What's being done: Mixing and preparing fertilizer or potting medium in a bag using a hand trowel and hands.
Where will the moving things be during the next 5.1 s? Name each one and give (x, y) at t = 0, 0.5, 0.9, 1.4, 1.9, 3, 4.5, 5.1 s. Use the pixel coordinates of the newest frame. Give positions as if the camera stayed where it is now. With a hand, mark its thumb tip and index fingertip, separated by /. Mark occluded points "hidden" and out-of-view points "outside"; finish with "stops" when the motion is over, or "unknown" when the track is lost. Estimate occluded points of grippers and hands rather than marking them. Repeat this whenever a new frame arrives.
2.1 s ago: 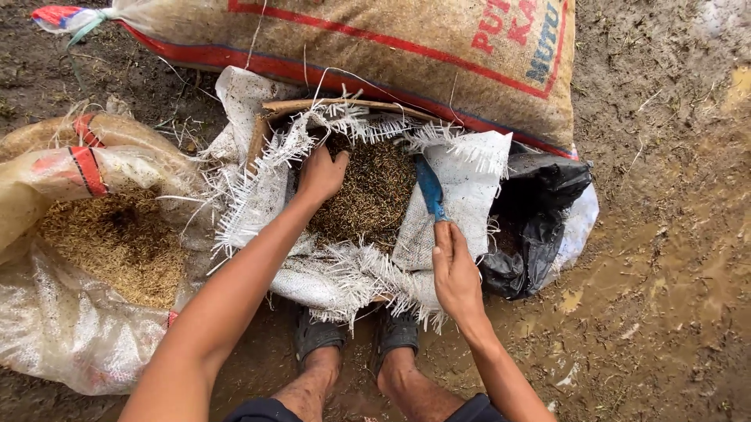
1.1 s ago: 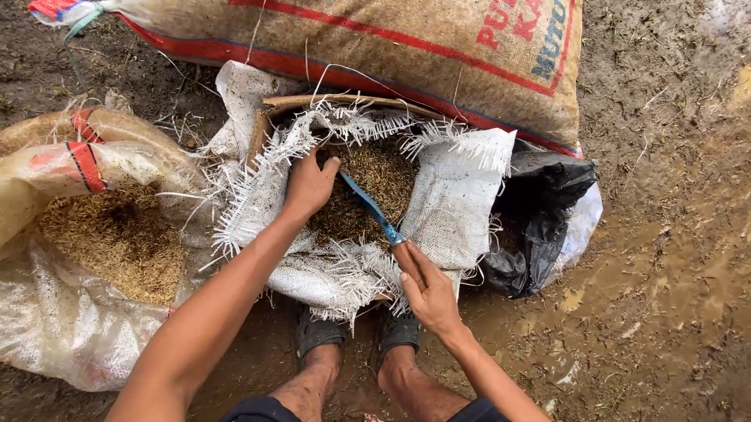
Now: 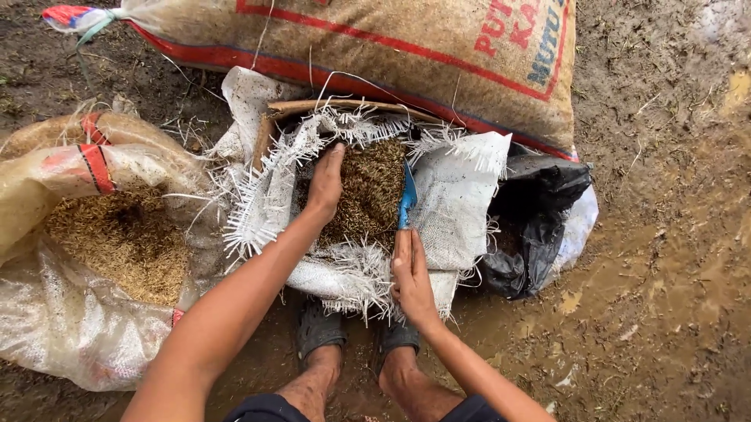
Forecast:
blue hand trowel with wooden handle: (404, 215) (406, 217) (422, 195) (404, 206) (427, 209) (402, 216) (404, 204) (416, 209)
left hand: (338, 146)/(339, 150) (342, 165)/(332, 166) (364, 149)/(355, 155) (344, 129)/(354, 162) (350, 158)/(324, 153) (355, 177)/(344, 159) (345, 128)/(333, 145) (358, 157)/(321, 144)
right hand: (398, 257)/(415, 230) (402, 266)/(420, 232) (410, 231)/(431, 209) (400, 256)/(418, 221) (416, 252)/(436, 224) (402, 262)/(415, 228) (397, 257)/(413, 223) (410, 246)/(426, 224)

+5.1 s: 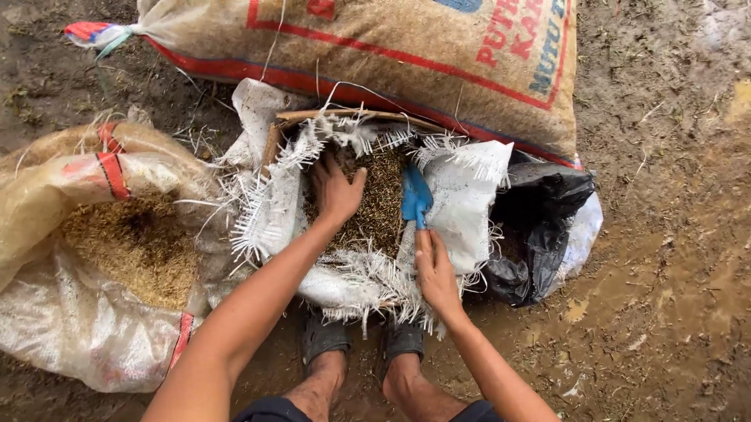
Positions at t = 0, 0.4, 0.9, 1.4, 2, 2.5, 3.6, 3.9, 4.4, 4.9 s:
blue hand trowel with wooden handle: (420, 217) (413, 209) (429, 221) (424, 245) (441, 229) (442, 229) (406, 248) (443, 282) (447, 219) (404, 213)
soil and rice husk mix: (373, 199) (378, 197) (373, 202) (360, 188) (360, 188) (360, 188) (360, 188) (360, 188) (377, 195) (368, 186)
left hand: (363, 166)/(327, 153) (371, 154)/(375, 163) (349, 178)/(341, 173) (375, 255)/(369, 248) (393, 236)/(394, 222) (386, 239)/(383, 224) (380, 288)/(376, 288) (385, 263)/(382, 256) (370, 196)/(340, 162) (348, 149)/(334, 162)
right hand: (414, 253)/(429, 233) (417, 241)/(425, 224) (429, 269)/(440, 239) (444, 288)/(445, 259) (452, 268)/(460, 242) (452, 268)/(460, 242) (428, 283)/(428, 259) (472, 318)/(466, 285) (446, 252)/(453, 234) (402, 259)/(415, 229)

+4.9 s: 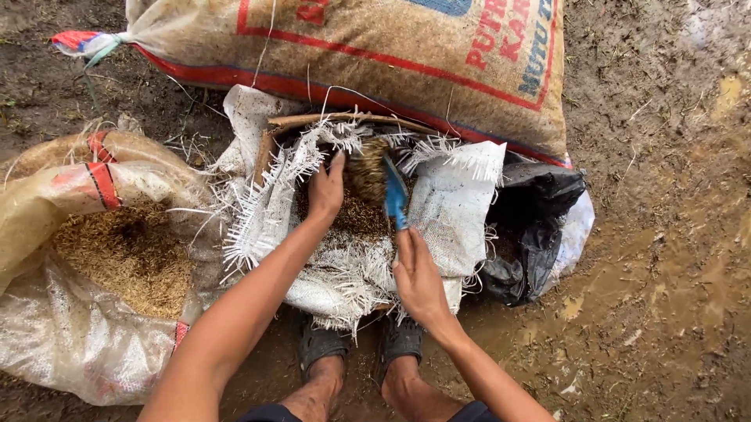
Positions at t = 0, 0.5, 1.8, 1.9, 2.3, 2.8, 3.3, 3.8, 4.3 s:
blue hand trowel with wooden handle: (399, 217) (423, 224) (417, 209) (411, 198) (417, 215) (426, 221) (421, 214) (423, 189) (411, 211)
soil and rice husk mix: (363, 191) (365, 198) (352, 197) stops
left hand: (342, 155)/(327, 167) (362, 181)/(326, 171) (336, 155)/(329, 155) (330, 141)/(334, 143) (347, 142)/(351, 152) (394, 188)/(385, 187) (380, 185)/(372, 165) (356, 145)/(358, 152) (351, 140)/(352, 150)
right hand: (398, 263)/(409, 233) (414, 265)/(432, 240) (411, 247)/(427, 221) (404, 239)/(418, 210) (418, 261)/(432, 231) (424, 265)/(440, 233) (418, 254)/(431, 228) (425, 232)/(437, 204) (426, 251)/(430, 226)

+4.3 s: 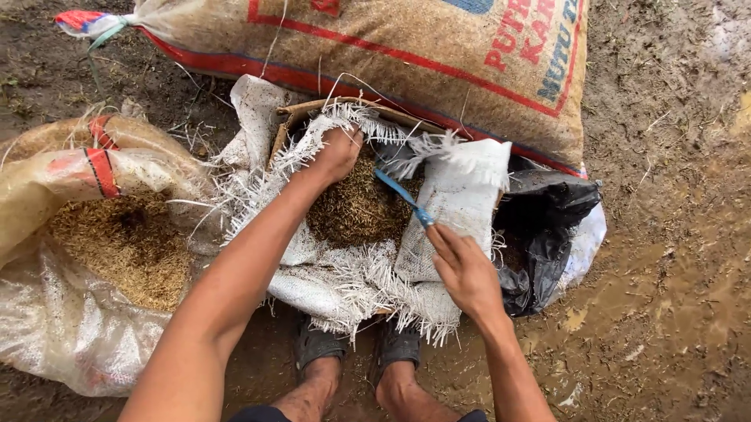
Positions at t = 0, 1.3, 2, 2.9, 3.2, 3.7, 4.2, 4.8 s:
blue hand trowel with wooden handle: (420, 213) (418, 202) (413, 204) (407, 224) (434, 224) (410, 219) (398, 223) (395, 236)
soil and rice husk mix: (361, 203) (371, 202) (368, 210) (381, 212) (385, 211) (374, 210) stops
left hand: (361, 136)/(361, 146) (363, 165)/(353, 173) (382, 167)/(364, 173) (365, 228)/(365, 187) (361, 193)/(354, 157) (365, 170)/(337, 161) (369, 160)/(360, 154) (335, 165)/(338, 158)
right hand: (434, 256)/(439, 229) (412, 238)/(429, 216) (405, 243)/(422, 219) (412, 264)/(420, 241) (431, 268)/(444, 241) (423, 252)/(426, 235) (419, 251)/(411, 236) (418, 271)/(410, 248)

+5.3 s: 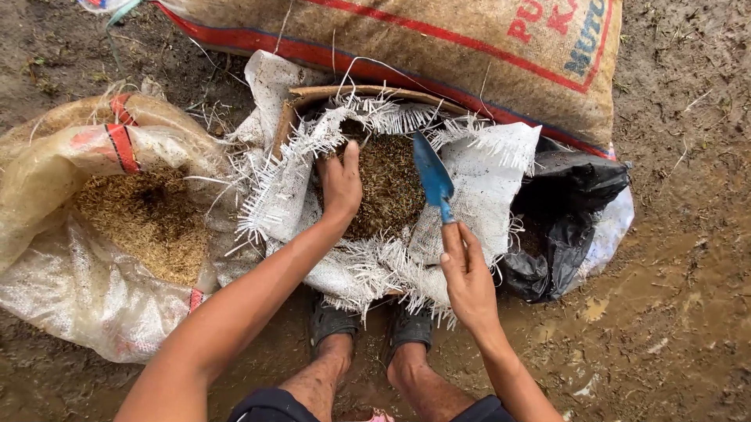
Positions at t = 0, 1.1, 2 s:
blue hand trowel with wooden handle: (445, 207) (409, 218) (405, 220)
left hand: (352, 146)/(358, 166) (362, 159)/(376, 171) (353, 160)/(355, 149)
right hand: (441, 259)/(459, 227) (416, 254)/(415, 231) (415, 264)/(423, 229)

